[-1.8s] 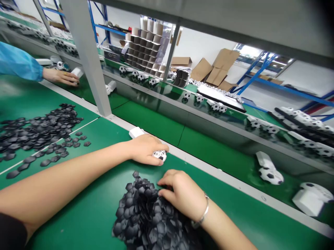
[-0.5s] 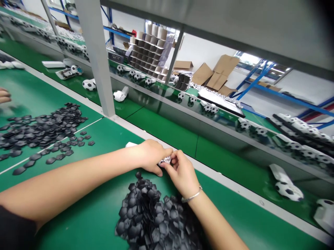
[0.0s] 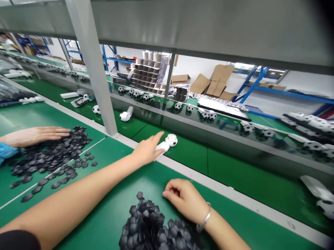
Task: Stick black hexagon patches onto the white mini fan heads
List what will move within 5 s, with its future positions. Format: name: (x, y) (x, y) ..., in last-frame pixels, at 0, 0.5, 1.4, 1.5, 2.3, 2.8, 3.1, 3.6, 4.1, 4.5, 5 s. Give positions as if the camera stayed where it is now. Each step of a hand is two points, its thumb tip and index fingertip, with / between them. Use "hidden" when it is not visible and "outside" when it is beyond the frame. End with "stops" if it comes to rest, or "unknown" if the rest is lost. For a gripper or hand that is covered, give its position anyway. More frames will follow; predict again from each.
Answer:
white mini fan with soccer-ball head: (167, 144) (278, 194) stops
white mini fan with soccer-ball head: (126, 115) (132, 116) (201, 180) (199, 179) (183, 175) (181, 174) (181, 174) (182, 168) (172, 184) (170, 179) (167, 174)
left hand: (163, 151)/(163, 136) (138, 126)/(130, 114) (179, 187)/(180, 167) (177, 187)/(181, 171) (176, 191)/(179, 173) (175, 190)/(181, 172) (174, 193)/(181, 172) (169, 171)/(174, 164) (162, 203)/(169, 181) (171, 207)/(171, 179) (174, 195)/(169, 175)
right hand: (165, 192)/(167, 197) (152, 207)/(142, 200) (157, 214)/(158, 216) (160, 214)/(158, 216) (178, 181)/(176, 184) (178, 183)/(175, 181) (177, 181)/(174, 183) (164, 214)/(158, 211) (176, 187)/(170, 189) (172, 190)/(170, 193) (182, 220)/(177, 225)

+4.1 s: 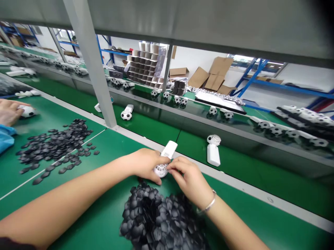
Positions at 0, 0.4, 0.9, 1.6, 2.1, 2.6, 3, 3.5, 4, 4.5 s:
white mini fan with soccer-ball head: (165, 159) (164, 157) (163, 155) (159, 163) (161, 167) (160, 160) (159, 158) (164, 168) (165, 169) (168, 169)
left hand: (159, 184)/(166, 166) (167, 186)/(167, 165) (170, 177)/(166, 161) (163, 181)/(169, 165) (168, 186)/(169, 166) (168, 173)/(169, 162) (166, 171)/(169, 155) (168, 181)/(168, 164) (168, 179)/(168, 164) (168, 185)/(173, 160)
right hand: (171, 169)/(166, 171) (168, 173)/(167, 175) (176, 196)/(173, 201) (172, 170)/(166, 168) (171, 173)/(171, 172) (182, 183)/(179, 187) (180, 194)/(175, 200) (172, 170)/(167, 167) (168, 173)/(166, 168) (170, 174)/(171, 156)

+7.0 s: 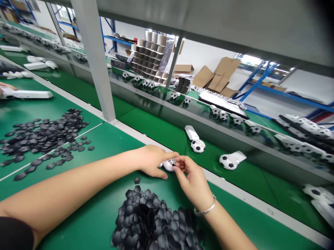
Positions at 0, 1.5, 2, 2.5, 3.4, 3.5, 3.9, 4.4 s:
white mini fan with soccer-ball head: (168, 163) (162, 162) (161, 162) (160, 164) (173, 167) (174, 166) (168, 160) (169, 161)
left hand: (167, 178)/(180, 155) (165, 173)/(174, 161) (166, 175)/(174, 160) (163, 175)/(173, 165) (173, 181)/(180, 169) (173, 182)/(182, 166) (162, 179)/(169, 164) (156, 179)/(172, 165)
right hand: (177, 168)/(173, 163) (167, 188)/(163, 186) (177, 190)/(171, 189) (173, 170)/(166, 172) (150, 200)/(147, 198) (159, 195)/(151, 191) (182, 172)/(179, 175) (189, 189)/(179, 191)

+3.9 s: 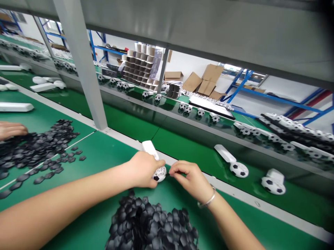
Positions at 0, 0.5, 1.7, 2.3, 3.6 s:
white mini fan with soccer-ball head: (156, 162) (159, 164) (163, 166) (163, 164) (164, 170)
left hand: (155, 183)/(161, 167) (149, 183)/(164, 168) (160, 196)/(166, 171) (157, 181)/(165, 169) (160, 183)/(169, 169)
right hand: (173, 174)/(170, 177) (181, 190)/(172, 193) (165, 182)/(163, 186) (152, 199)/(148, 203) (169, 176)/(162, 172)

